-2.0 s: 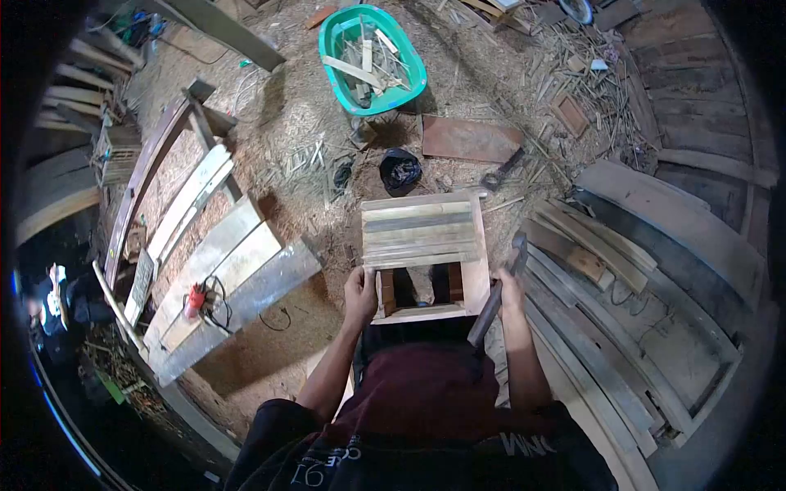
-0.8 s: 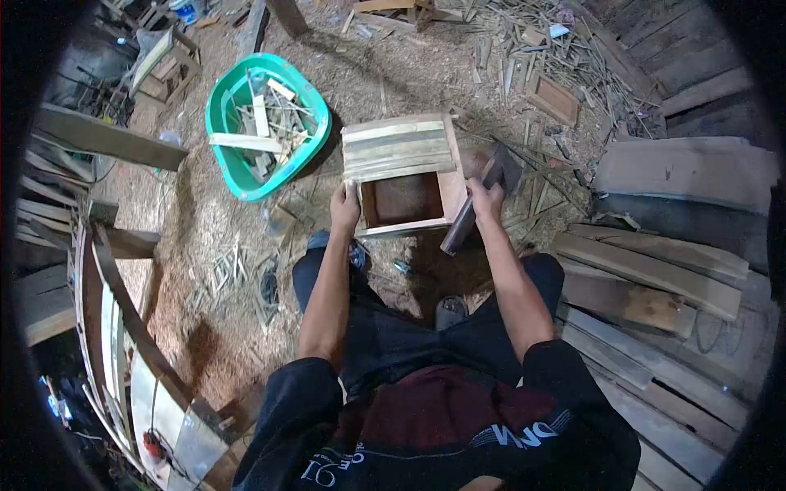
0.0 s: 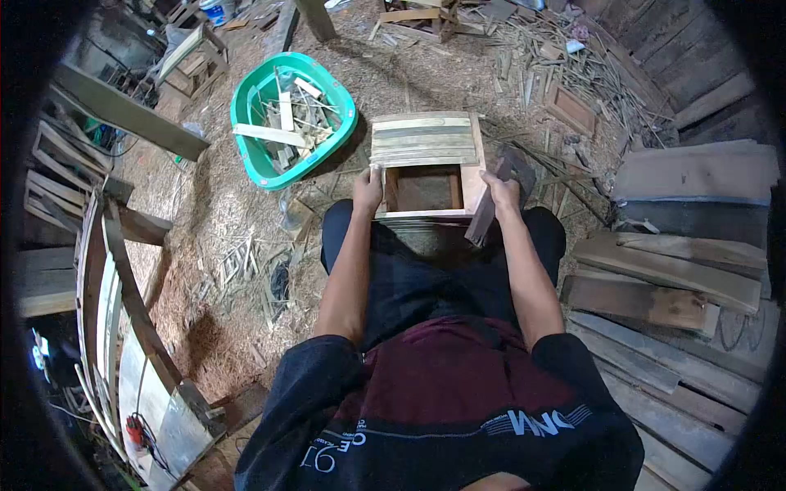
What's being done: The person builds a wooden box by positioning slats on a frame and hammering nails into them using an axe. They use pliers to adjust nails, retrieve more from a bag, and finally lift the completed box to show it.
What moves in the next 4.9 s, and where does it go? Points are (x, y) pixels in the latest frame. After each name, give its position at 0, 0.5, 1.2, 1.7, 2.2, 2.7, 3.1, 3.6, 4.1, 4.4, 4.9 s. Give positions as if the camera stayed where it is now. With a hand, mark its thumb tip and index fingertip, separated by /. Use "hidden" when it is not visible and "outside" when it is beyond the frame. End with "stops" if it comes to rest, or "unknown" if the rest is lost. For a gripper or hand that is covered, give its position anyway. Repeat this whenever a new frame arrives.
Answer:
axe: (499, 190) (497, 194) (533, 169) (506, 163) (510, 151) (496, 144) (494, 176) (493, 175) (492, 174) (484, 175) (479, 178)
left hand: (378, 165)/(380, 171) (424, 171)/(417, 146) (455, 180)/(464, 154) (452, 182)/(467, 156) (453, 185)/(466, 155) (456, 167)/(464, 155) (451, 166)/(471, 156) (452, 169)/(476, 158) (447, 172)/(471, 158) (444, 173)/(466, 160) (460, 168)/(466, 159)
right hand: (483, 174)/(489, 174) (482, 171)/(493, 175) (504, 159)/(521, 144) (496, 166)/(507, 156) (501, 161)/(509, 150) (496, 148)/(506, 134) (501, 177)/(511, 165) (498, 176)/(508, 165) (490, 163)/(497, 160) (481, 160)/(488, 158) (479, 160)/(484, 160)

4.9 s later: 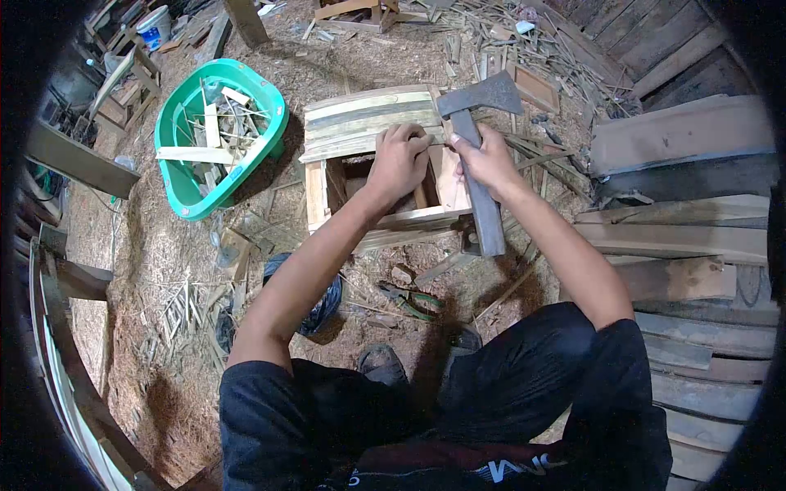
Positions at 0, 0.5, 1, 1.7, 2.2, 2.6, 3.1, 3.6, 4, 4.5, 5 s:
axe: (473, 145) (482, 147) (484, 147) (518, 213) (498, 269) (488, 276) stops
green and yellow pliers: (410, 298) (410, 298) (410, 298) (410, 298) (410, 298) (411, 302) (451, 282) (488, 229) (460, 192) (470, 181) (497, 170)
thin wooden slat: (372, 146) (378, 145) (379, 143) (381, 147) (381, 147) (381, 147) (381, 147) (381, 147) (377, 146) (378, 162) (380, 163)
left hand: (426, 152)/(433, 138) (448, 139)/(444, 129) (445, 137)/(445, 132) (460, 199)/(475, 187) (419, 278)/(428, 272) (391, 283)/(398, 273) (426, 288)/(434, 282) (431, 155)/(429, 134) (415, 149)/(417, 134) (419, 157)/(419, 141) (419, 154)/(413, 148)
right hand: (452, 138)/(457, 138) (460, 140)/(464, 142) (459, 140)/(465, 140) (506, 188)/(502, 199) (480, 264)/(489, 256) (419, 308)/(423, 307) (453, 294)/(452, 283) (494, 216)/(501, 246) (462, 174)/(437, 196) (464, 175)/(458, 190) (488, 174)/(481, 185)

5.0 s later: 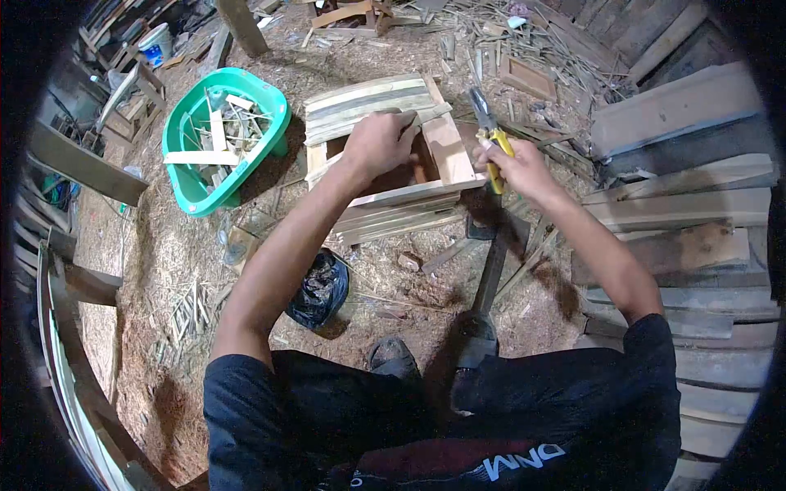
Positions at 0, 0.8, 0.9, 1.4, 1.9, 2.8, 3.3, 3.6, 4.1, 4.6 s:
green and yellow pliers: (491, 139) (485, 224) (480, 232) (481, 241) stops
left hand: (414, 129)/(408, 125) (412, 140)/(411, 122) (409, 142)/(408, 121) (285, 143)/(292, 146) (306, 150)/(306, 146) (307, 149)/(307, 144) (295, 148)/(301, 148) (262, 188)/(273, 189) (318, 323)/(313, 298) (326, 328)/(318, 305)
right hand: (482, 143)/(477, 156) (483, 231)/(488, 231) (487, 218)/(492, 211) (444, 125)/(448, 119) (442, 124)/(445, 121) (443, 121)/(444, 118) (442, 116)/(447, 104) (322, 246)/(314, 229) (317, 278)/(311, 275) (322, 295)/(315, 294)

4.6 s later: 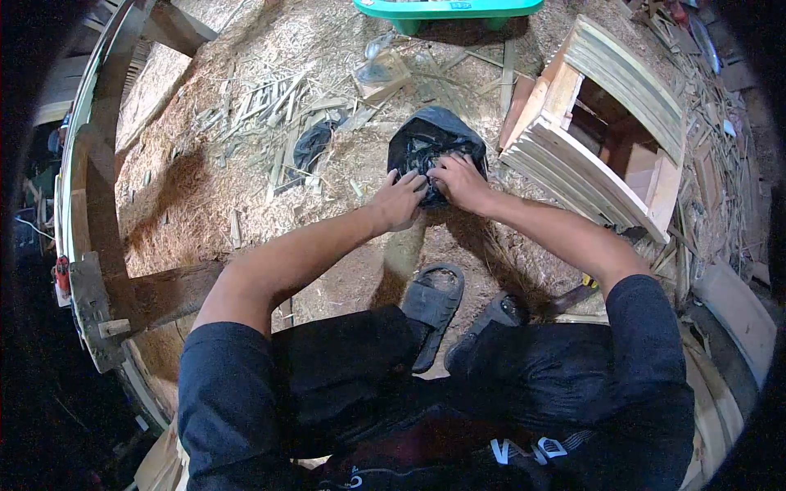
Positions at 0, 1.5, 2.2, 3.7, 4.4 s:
axe: (572, 296) (572, 296) hidden (589, 281) (688, 268)
small nail: hidden hidden (630, 174) (597, 255) (696, 155)
left hand: (414, 214)/(424, 187) (419, 188)/(419, 177) (623, 168)/(626, 160) (600, 259)/(599, 258) (695, 159)/(694, 149)
right hand: (439, 183)/(433, 176) (435, 168)/(436, 163) (644, 182)/(630, 169) (591, 271)/(588, 282) (682, 251)/(679, 254)

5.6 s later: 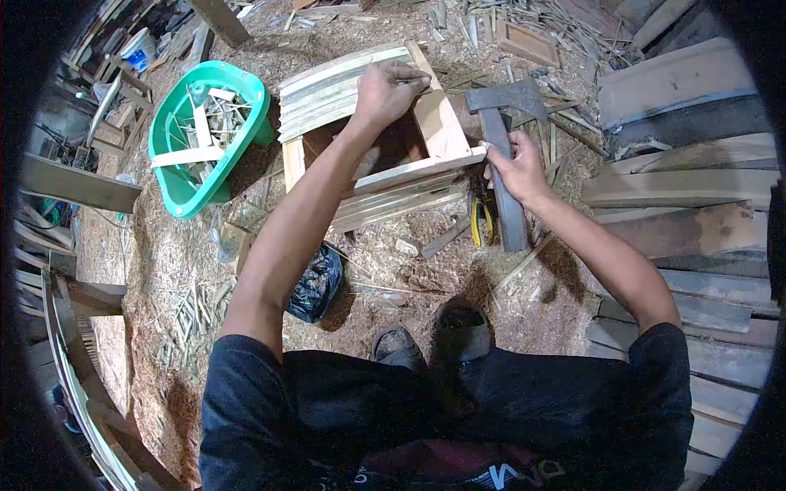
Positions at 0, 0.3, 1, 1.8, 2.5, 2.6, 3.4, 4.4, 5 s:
axe: (500, 145) (499, 146) (465, 78) (465, 72) (461, 83) (460, 82) stops
left hand: (422, 80)/(421, 79) (422, 82)/(421, 78) (422, 88)/(419, 80) (422, 88)/(418, 80) (417, 99)/(424, 87) stops
right hand: (484, 145)/(495, 142) (484, 146)/(494, 143) (466, 100)/(469, 76) (473, 93)/(473, 69) (468, 103)/(469, 78) stops

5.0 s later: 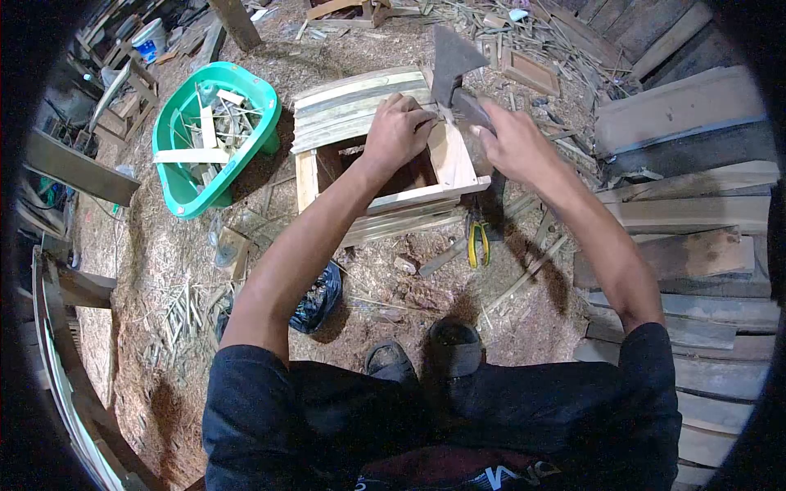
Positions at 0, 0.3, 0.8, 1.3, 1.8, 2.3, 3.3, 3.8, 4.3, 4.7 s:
axe: (472, 108) (471, 111) (470, 101) (464, 99) (464, 89) (472, 109) (465, 109) (467, 103) (461, 111) (458, 113)
left hand: (432, 124)/(431, 117) (433, 121)/(430, 112) (429, 120)/(423, 103) (430, 121)/(423, 101) (434, 122)/(431, 109) (431, 124)/(436, 116) (427, 124)/(439, 113) (426, 126)/(435, 113) (428, 123)/(418, 96) (426, 122)/(416, 97)
right hand: (480, 130)/(481, 107) (481, 134)/(480, 109) (478, 125)/(479, 101) (477, 126)/(478, 106) (475, 114)/(475, 86) (481, 131)/(481, 105) (478, 132)/(480, 111) (479, 133)/(481, 106) (472, 133)/(474, 107) (474, 133)/(476, 110)

